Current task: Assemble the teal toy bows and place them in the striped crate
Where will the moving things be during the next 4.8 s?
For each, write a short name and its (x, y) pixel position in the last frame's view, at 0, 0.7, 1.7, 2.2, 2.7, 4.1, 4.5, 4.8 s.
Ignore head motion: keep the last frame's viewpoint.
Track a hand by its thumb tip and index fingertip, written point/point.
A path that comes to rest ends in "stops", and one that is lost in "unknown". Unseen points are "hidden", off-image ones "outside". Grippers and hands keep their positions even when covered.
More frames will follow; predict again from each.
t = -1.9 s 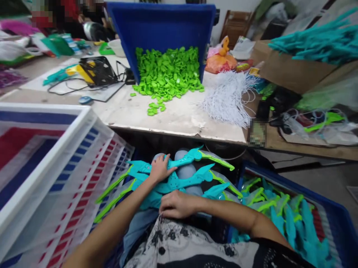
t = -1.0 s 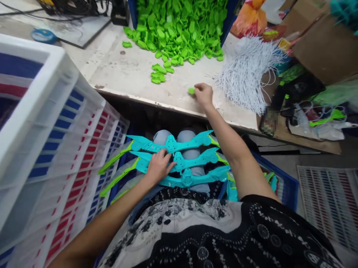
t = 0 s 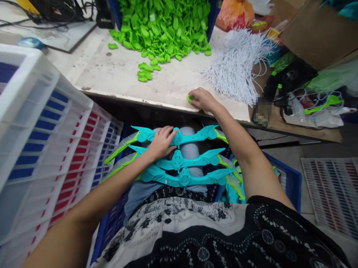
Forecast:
teal toy bow with green tips: (176, 137) (174, 139) (172, 142) (172, 142) (169, 142) (178, 140) (179, 140) (180, 142)
small green plastic cap: (190, 98) (182, 136) (174, 139) (174, 141) (172, 140) hidden hidden hidden
small green plastic cap: hidden hidden hidden hidden hidden (183, 99) (185, 124) (180, 142)
left hand: (176, 149)/(176, 134) (167, 149)/(167, 141) (178, 132)/(177, 135) (177, 137)/(176, 135) (172, 136)/(172, 129) (174, 142)/(178, 134) (181, 139)/(179, 137) (183, 136)/(181, 137)
right hand: (190, 102)/(188, 101) (182, 138)/(179, 134) (175, 142)/(173, 141) (175, 144)/(174, 131) (172, 142)/(170, 132) (182, 101)/(181, 98) (185, 128)/(184, 125) (180, 147)/(178, 144)

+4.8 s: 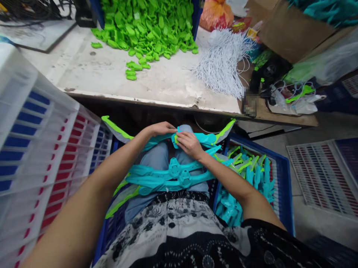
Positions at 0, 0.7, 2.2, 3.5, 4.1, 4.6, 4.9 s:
teal toy bow with green tips: (177, 138) (178, 135) (171, 136) (165, 136) (168, 137) (175, 136) (179, 135)
white elastic string: hidden hidden (242, 129) (233, 130) (182, 151) (196, 160) (152, 148)
left hand: (179, 132)/(177, 134) (178, 139)/(176, 133) (214, 145)/(213, 144) (229, 149)/(226, 150) (142, 144)/(141, 142) (159, 156)/(160, 159) (91, 133)/(95, 135)
right hand: (177, 143)/(175, 140) (175, 143)/(178, 130) (245, 142)/(242, 143) (232, 148)/(232, 144) (232, 142)/(231, 136) (156, 142)/(147, 135) (163, 135)/(154, 129)

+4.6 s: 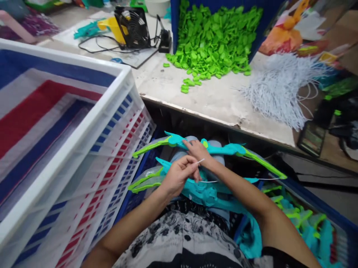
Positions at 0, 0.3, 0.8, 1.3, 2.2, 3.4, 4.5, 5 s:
teal toy bow with green tips: (205, 147) (210, 148) (207, 144) (206, 146) (204, 153) (208, 148) (212, 150) (212, 149)
white elastic string: (235, 180) (191, 154) (192, 146) (189, 147) (148, 121) (202, 145) (205, 158) (214, 159)
left hand: (199, 163)/(196, 166) (154, 128)/(154, 131) (152, 115)/(154, 115) (153, 115)/(149, 114) (145, 133)/(144, 129) (143, 130)/(143, 129) (147, 127)/(150, 127) (153, 126)/(154, 127)
right hand: (189, 148)/(183, 140) (198, 144)/(191, 137) (196, 144)/(190, 137) (195, 147)/(190, 140) (156, 105)/(157, 107) (140, 126)/(136, 125) (149, 125)/(148, 126) (156, 126)/(154, 128)

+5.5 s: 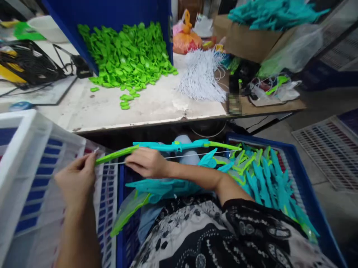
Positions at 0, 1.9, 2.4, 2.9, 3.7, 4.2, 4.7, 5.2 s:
teal toy bow with green tips: (177, 147) (70, 239) hidden hidden hidden hidden hidden hidden
teal toy bow with green tips: (168, 183) (168, 183) (168, 183) (168, 183) (165, 162) (163, 166) (165, 153) (163, 155)
small green plastic cap: (177, 142) (71, 238) hidden hidden hidden hidden hidden hidden
left hand: (93, 155)/(91, 153) (68, 246)/(61, 245) unknown
right hand: (124, 167)/(124, 166) outside outside (223, 127)/(222, 117) (241, 118)/(244, 105) (235, 118)/(236, 104) (192, 110)/(187, 108) (140, 82)/(142, 79)

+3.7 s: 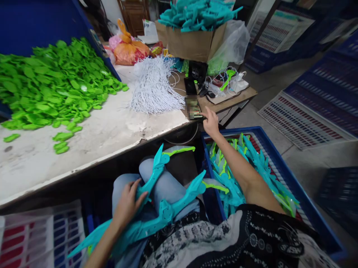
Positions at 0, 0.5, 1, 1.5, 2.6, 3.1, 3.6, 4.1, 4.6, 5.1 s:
teal toy bow with green tips: (140, 194) (139, 198) (138, 183) (137, 186) (139, 183) (135, 181) (139, 182) (139, 190) (135, 184) (135, 184)
handful of green plastic caps: hidden hidden hidden (87, 110) (95, 134) (93, 133) (100, 132) stops
small green plastic cap: hidden hidden hidden hidden hidden hidden (138, 165) (153, 172) (158, 173) (194, 103)
left hand: (145, 191)/(141, 181) (140, 212)/(134, 196) (138, 195)/(135, 181) (134, 196)/(132, 181) (136, 197)/(133, 181) (133, 191)/(130, 181) (138, 169)/(138, 165) (152, 171)/(151, 173) (158, 173)/(159, 175) (123, 183)/(125, 182)
right hand: (206, 121)/(205, 107) (201, 123)/(197, 109) (151, 129)/(145, 127) (81, 112)/(83, 106) (98, 138)/(98, 133) (96, 129)/(96, 128) (136, 167)/(135, 164) (151, 178)/(148, 169) (158, 180)/(152, 172) (193, 104)/(194, 101)

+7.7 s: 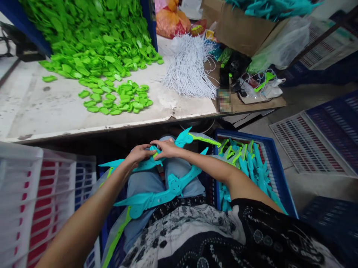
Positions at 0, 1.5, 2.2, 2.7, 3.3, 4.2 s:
teal toy bow with green tips: (155, 155) (163, 159) (164, 158) (163, 156) (158, 154) (158, 154)
teal toy bow with green tips: (175, 186) (175, 186) (175, 186) (175, 186) (175, 185) (174, 177)
small green plastic cap: hidden (159, 127) (165, 161) hidden hidden hidden
small green plastic cap: hidden hidden hidden hidden (149, 96) (176, 133)
left hand: (158, 151)/(156, 148) (163, 154)/(162, 157) (165, 158)/(162, 157) (166, 160)/(161, 157) (163, 177)/(163, 168) (173, 188)/(172, 170)
right hand: (154, 159)/(151, 143) (159, 130)/(155, 124) (165, 164)/(164, 153) (164, 166)/(163, 151) (151, 96)/(148, 96) (177, 137)/(174, 133)

